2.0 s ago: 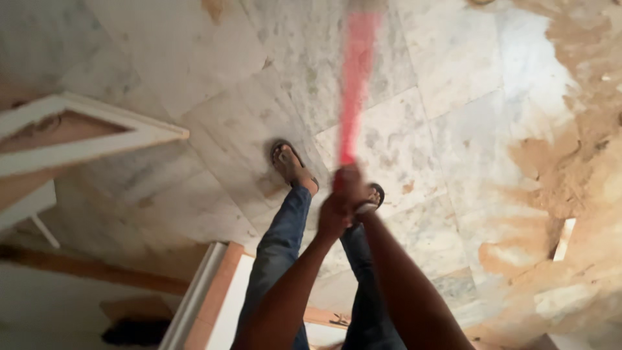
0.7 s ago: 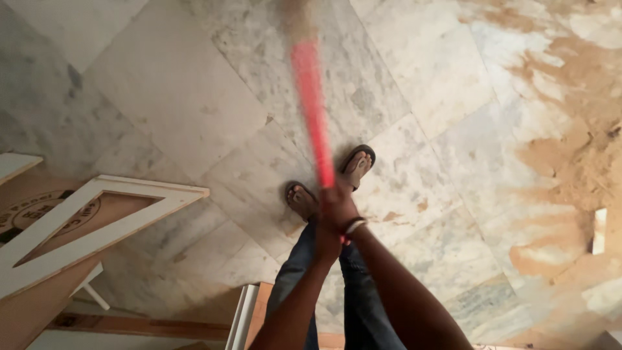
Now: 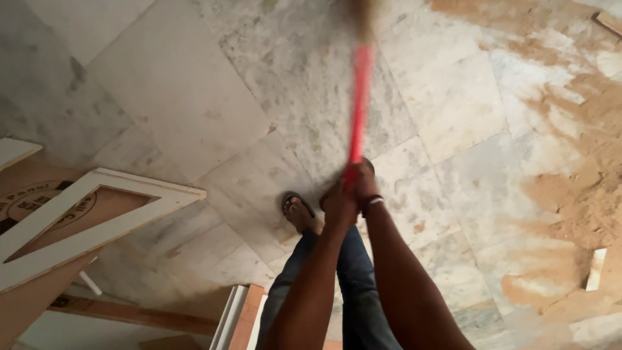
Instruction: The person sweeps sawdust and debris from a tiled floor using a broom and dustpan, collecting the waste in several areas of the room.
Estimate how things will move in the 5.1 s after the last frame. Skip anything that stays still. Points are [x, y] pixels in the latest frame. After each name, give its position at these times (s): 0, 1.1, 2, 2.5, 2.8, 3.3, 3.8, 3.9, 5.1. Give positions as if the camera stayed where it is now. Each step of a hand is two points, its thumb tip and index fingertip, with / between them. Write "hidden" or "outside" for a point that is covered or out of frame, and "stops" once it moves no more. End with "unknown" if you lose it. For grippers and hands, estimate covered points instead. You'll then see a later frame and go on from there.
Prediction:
grass broom with red handle: [363, 56] [337, 98] [189, 48] outside [578, 22] outside outside outside outside
left hand: [362, 182]/[357, 190] [362, 238]/[353, 227] [283, 180]/[289, 183] [396, 120]/[381, 138] [442, 130]/[424, 132] [383, 168]/[372, 164] [575, 86]/[527, 107] [574, 87]/[529, 102] [245, 15]/[257, 7]
right hand: [351, 168]/[352, 167] [356, 207]/[349, 202] [244, 167]/[241, 151] [393, 98]/[397, 92] [454, 116]/[458, 104] [380, 128]/[379, 111] [585, 75]/[595, 68] [586, 78]/[598, 69] outside

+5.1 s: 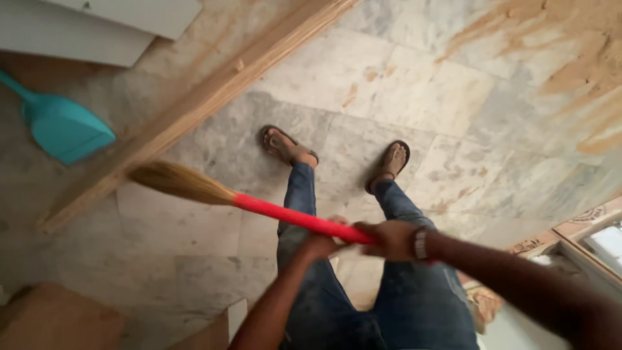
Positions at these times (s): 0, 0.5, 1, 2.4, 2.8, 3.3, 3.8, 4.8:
grass broom with red handle: [243, 201] [436, 115] [577, 130] [427, 116] [412, 104] [583, 73] [511, 41] outside
left hand: [349, 245]/[342, 228] [280, 182]/[267, 181] [407, 133]/[397, 128] [424, 190]/[412, 191] [347, 166]/[336, 169] [448, 171]/[433, 172] [432, 129]/[419, 130] [467, 16]/[450, 16]
right hand: [362, 256]/[353, 224] [512, 182]/[519, 180] [579, 126]/[569, 130] [439, 209]/[437, 201] [448, 177]/[449, 169] [552, 110]/[539, 109] [505, 144]/[494, 157] [517, 109]/[516, 102]

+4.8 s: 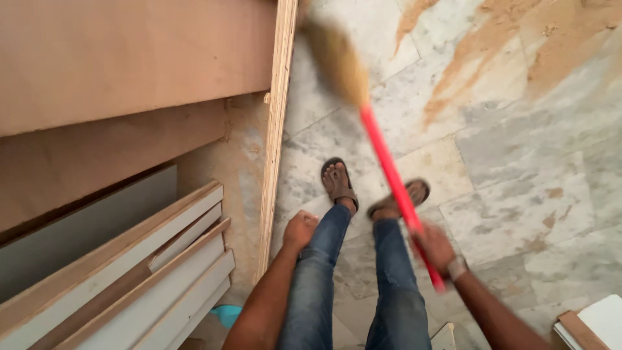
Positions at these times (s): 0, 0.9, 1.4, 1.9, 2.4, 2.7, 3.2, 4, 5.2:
grass broom with red handle: [367, 115] [444, 155] [483, 76] outside [576, 134] [460, 223] [486, 110] [442, 16] [575, 18]
left hand: [316, 216]/[310, 218] [390, 218]/[383, 219] [417, 207]/[407, 207] [451, 232]/[461, 217] [411, 188]/[408, 176] [384, 186]/[382, 173] [362, 225]/[361, 214] [310, 152]/[298, 149] [404, 204]/[408, 191]
right hand: [414, 241]/[411, 234] [520, 240]/[524, 233] [579, 156]/[590, 153] [519, 173]/[499, 188] [462, 225]/[462, 211] [411, 205]/[406, 201] [421, 186]/[412, 183] [333, 78]/[326, 75] [441, 137]/[454, 128]

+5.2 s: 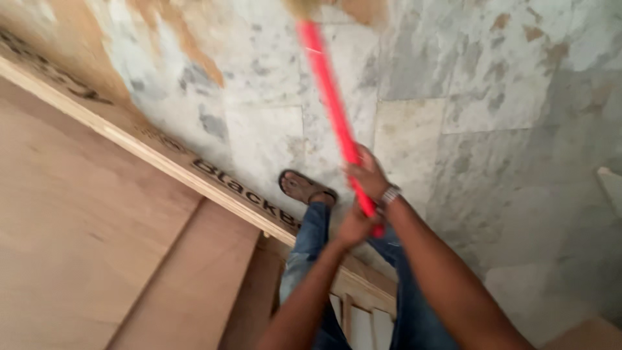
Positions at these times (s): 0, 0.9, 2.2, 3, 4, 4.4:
grass broom with red handle: [311, 34] [292, 20] [493, 24] outside outside outside
left hand: [378, 216]/[373, 202] [373, 181]/[372, 180] [425, 140]/[411, 138] [379, 84]/[379, 85] [432, 10]/[431, 10] [491, 31]/[477, 32]
right hand: [343, 165]/[347, 143] [338, 146]/[335, 127] [422, 107]/[426, 102] [357, 20]/[355, 6] outside [499, 7]/[497, 11]

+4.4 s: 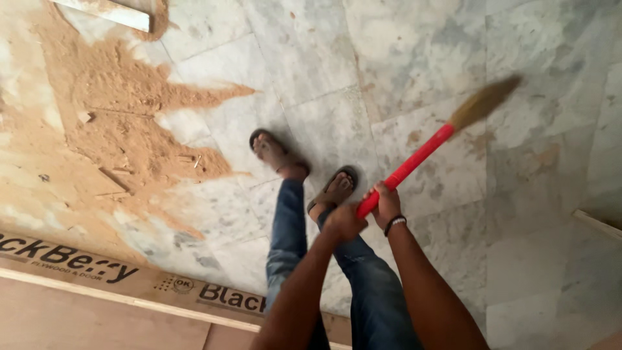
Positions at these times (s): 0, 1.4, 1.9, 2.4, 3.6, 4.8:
grass broom with red handle: [445, 132] [426, 77] [139, 37] [535, 14] outside outside
left hand: [364, 222]/[360, 214] [350, 147]/[341, 147] [294, 123]/[302, 116] [423, 102]/[412, 100] outside outside
right hand: [377, 185]/[377, 186] [360, 116]/[357, 123] [248, 108]/[245, 89] [435, 71]/[434, 76] outside outside

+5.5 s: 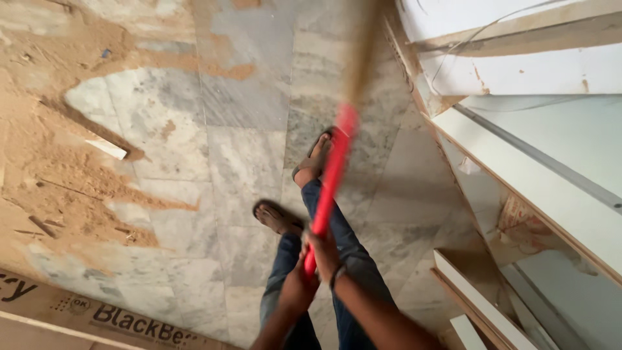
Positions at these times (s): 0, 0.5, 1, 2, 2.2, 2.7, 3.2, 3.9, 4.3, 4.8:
grass broom with red handle: [346, 115] [210, 94] [314, 88] [311, 75] stops
left hand: [318, 272]/[302, 245] [294, 259]/[292, 257] [319, 200]/[310, 202] [377, 80]/[371, 71] [378, 71]/[371, 65] [381, 88]/[375, 79] [368, 115]/[364, 102] [364, 123]/[361, 106] [365, 127]/[363, 110] [359, 127]/[357, 109]
right hand: [306, 233]/[309, 230] [260, 235]/[261, 220] [358, 148]/[360, 140] [459, 43]/[456, 33] [465, 38]/[447, 33] [422, 71]/[425, 70] [419, 69]/[424, 70] [419, 68]/[423, 69] [419, 68]/[424, 68] [423, 63]/[424, 66]

